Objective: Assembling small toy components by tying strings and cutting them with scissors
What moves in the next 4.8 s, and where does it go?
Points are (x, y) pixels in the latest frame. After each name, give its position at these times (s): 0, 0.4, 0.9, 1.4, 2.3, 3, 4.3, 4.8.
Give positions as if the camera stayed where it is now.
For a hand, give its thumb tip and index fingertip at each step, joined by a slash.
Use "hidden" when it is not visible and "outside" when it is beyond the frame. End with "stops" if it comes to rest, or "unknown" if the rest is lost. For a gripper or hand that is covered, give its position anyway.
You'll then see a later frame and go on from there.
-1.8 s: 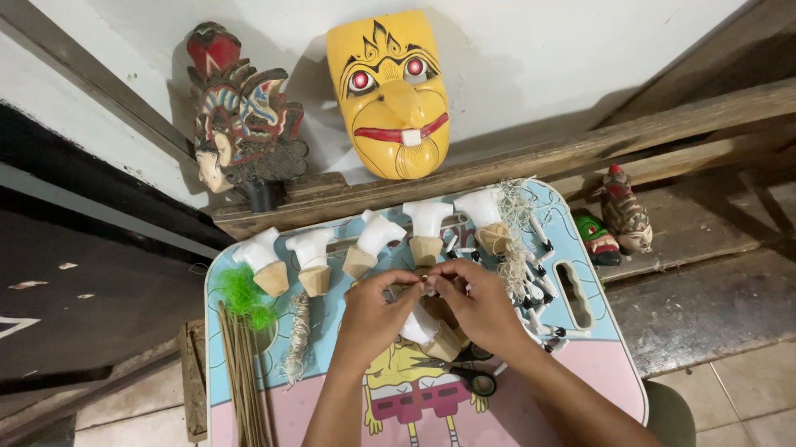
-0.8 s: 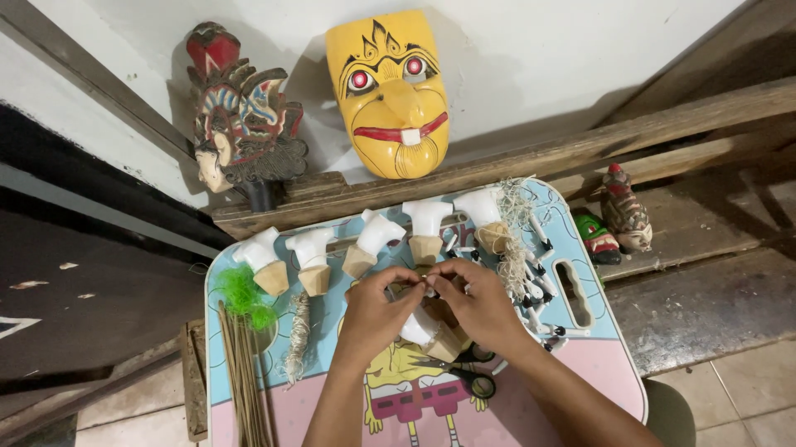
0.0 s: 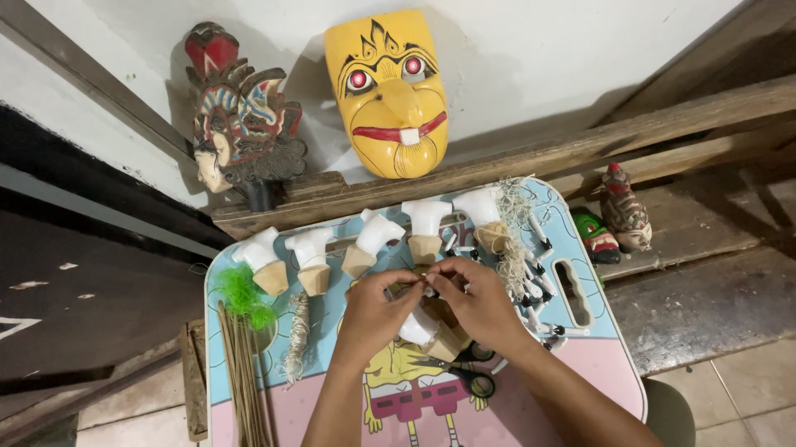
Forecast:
black-handled scissors: (461, 368) (461, 368) (461, 368) (461, 368) (461, 368) (458, 371) (446, 303) (442, 299)
white puppet torso with wooden base: (428, 333) (428, 333) (428, 333) (428, 333) (436, 322) (432, 315) (413, 301) (412, 301)
left hand: (431, 285)/(425, 280) (427, 285)/(424, 281) (430, 286)/(425, 283) (419, 295)/(434, 278) (433, 305)/(440, 279) (424, 278)/(427, 276) (394, 264)/(403, 266) (397, 261)/(401, 263)
right hand: (434, 276)/(426, 273) (442, 268)/(433, 267) (450, 266)/(443, 270) (448, 265)/(440, 276) (446, 272)/(439, 280) (491, 348)/(474, 353) (456, 301)/(428, 325) (457, 278)/(442, 320)

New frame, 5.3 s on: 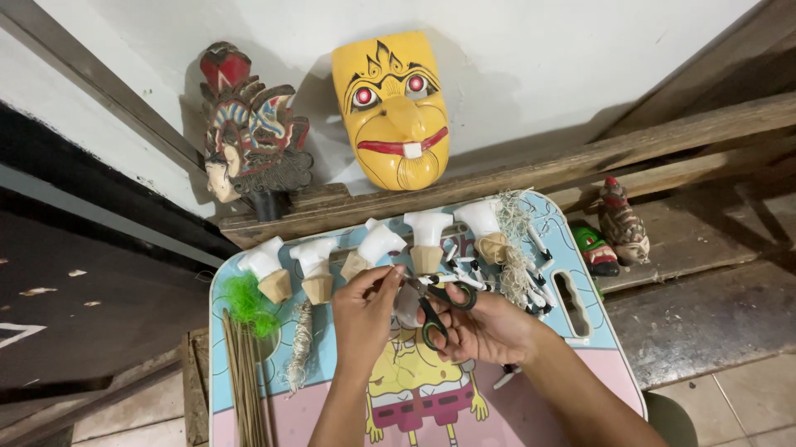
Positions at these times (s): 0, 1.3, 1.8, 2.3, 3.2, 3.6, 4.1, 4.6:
black-handled scissors: (434, 300) (435, 301) (451, 367) (440, 391) (438, 382) stops
white puppet torso with wooden base: (410, 308) (410, 306) (422, 313) (420, 313) (438, 279) (442, 278) (397, 277) (393, 272)
left hand: (400, 272)/(403, 272) (399, 272)/(401, 267) (377, 267)/(381, 258) (377, 277)/(390, 270) (364, 284)/(369, 275) (443, 315)/(404, 257) (402, 303)/(376, 275) (398, 295)/(365, 256)
right hand: (451, 288)/(423, 321) (446, 285)/(424, 317) (451, 400)/(453, 380) (424, 356)/(437, 347) (434, 301)/(453, 272) (441, 295)/(470, 269) (469, 292)/(467, 259) (442, 291)/(447, 262)

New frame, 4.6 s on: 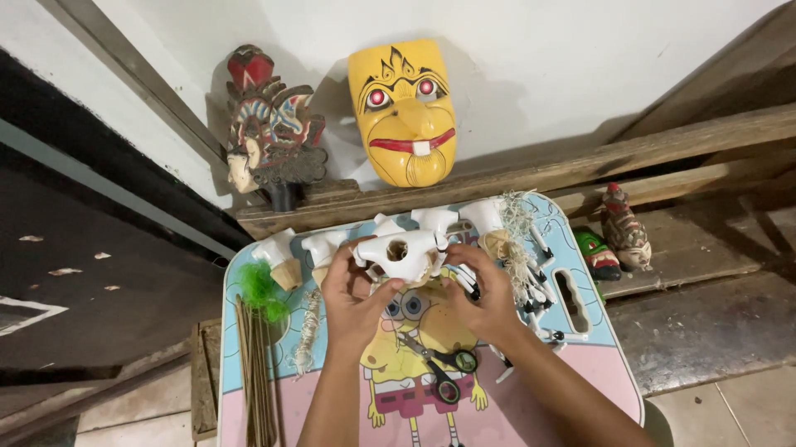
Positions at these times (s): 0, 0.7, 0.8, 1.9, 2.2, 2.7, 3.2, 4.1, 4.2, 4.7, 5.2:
white puppet torso with wooden base: (399, 257) (446, 260) (448, 255) (448, 282) (450, 282) (481, 239) (526, 194) (466, 201) (459, 205) (479, 194) (509, 177)
left hand: (403, 279)/(373, 242) (439, 302)/(394, 231) (443, 296)/(399, 229) (436, 328)/(450, 274) (424, 308)/(438, 271) (430, 298)/(424, 243) (431, 280)/(433, 246) (386, 272)/(387, 244) (386, 271)/(386, 244) (387, 270)/(376, 238) (387, 270)/(375, 238)
right hand: (445, 279)/(450, 251) (439, 295)/(450, 254) (444, 289)/(457, 246) (470, 292)/(483, 231) (459, 299)/(466, 243) (493, 253)/(507, 219) (523, 215)/(563, 193) (467, 207)/(479, 183) (457, 215)/(468, 188) (476, 207)/(497, 180) (506, 196)/(529, 169)

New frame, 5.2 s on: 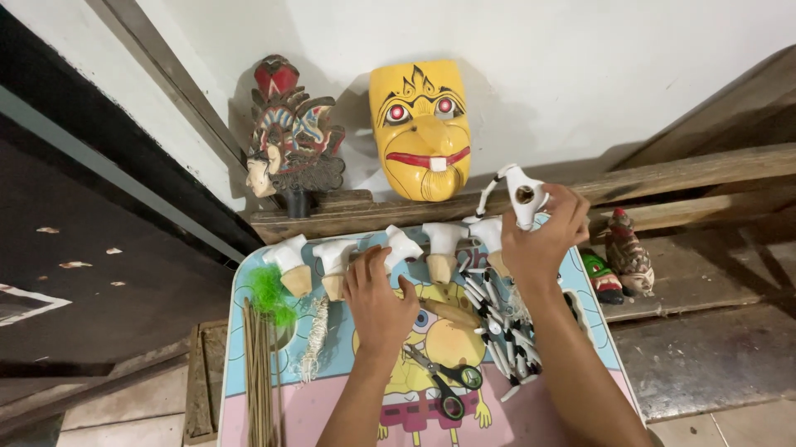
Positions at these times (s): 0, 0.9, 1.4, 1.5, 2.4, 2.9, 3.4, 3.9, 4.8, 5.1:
white puppet torso with wooden base: (524, 199) (475, 221) (466, 228) (464, 227) (477, 234) stops
white and black jointed puppet arm: hidden hidden hidden hidden (483, 330) (481, 325) (451, 285) (414, 293) stops
left hand: (398, 282)/(388, 250) (397, 282)/(388, 250) (389, 278)/(392, 254) (390, 279)/(392, 254) (409, 286)/(427, 283) (413, 289)/(429, 294) (417, 296)/(430, 290) (414, 292)/(424, 291) stops
right hand: (519, 217)/(544, 192) (472, 244)/(484, 213) (449, 249)/(464, 215) (447, 251)/(461, 218) (491, 337)/(485, 331) (468, 328)/(473, 320) (463, 292)/(469, 279) (438, 315)/(446, 300) (416, 369)/(402, 366) (426, 365)/(411, 370)

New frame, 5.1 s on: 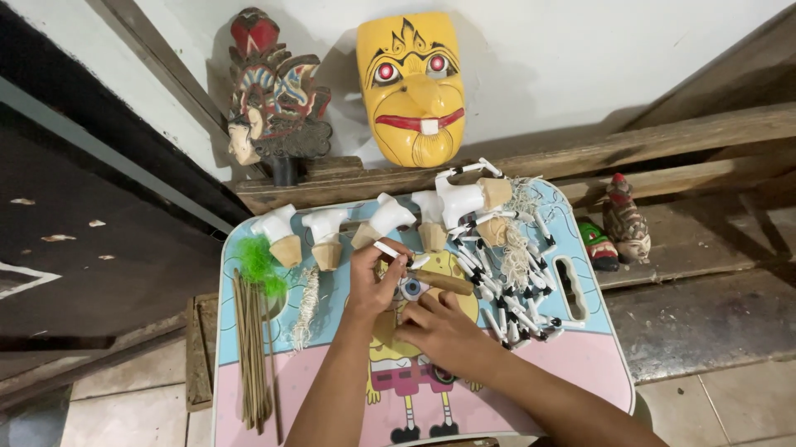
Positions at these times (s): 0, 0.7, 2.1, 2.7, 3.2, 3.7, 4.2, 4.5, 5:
white and black jointed puppet arm: (400, 256) (392, 257) (387, 242) (399, 239) (403, 242) (401, 256) stops
left hand: (404, 253)/(410, 259) (398, 252)/(412, 262) (386, 244)/(409, 225) (411, 248)/(417, 236) (415, 251)/(422, 245) (434, 265)/(435, 250) (428, 255)/(430, 248) (432, 260)/(431, 258) (431, 262)/(427, 261)
right hand: (419, 331)/(403, 336) (453, 278)/(451, 273) (436, 263)/(435, 254) (446, 258)/(442, 253) (447, 259)/(444, 254) (440, 259)/(434, 254) (430, 268)/(426, 262) (436, 264)/(438, 247) (433, 271)/(437, 257)

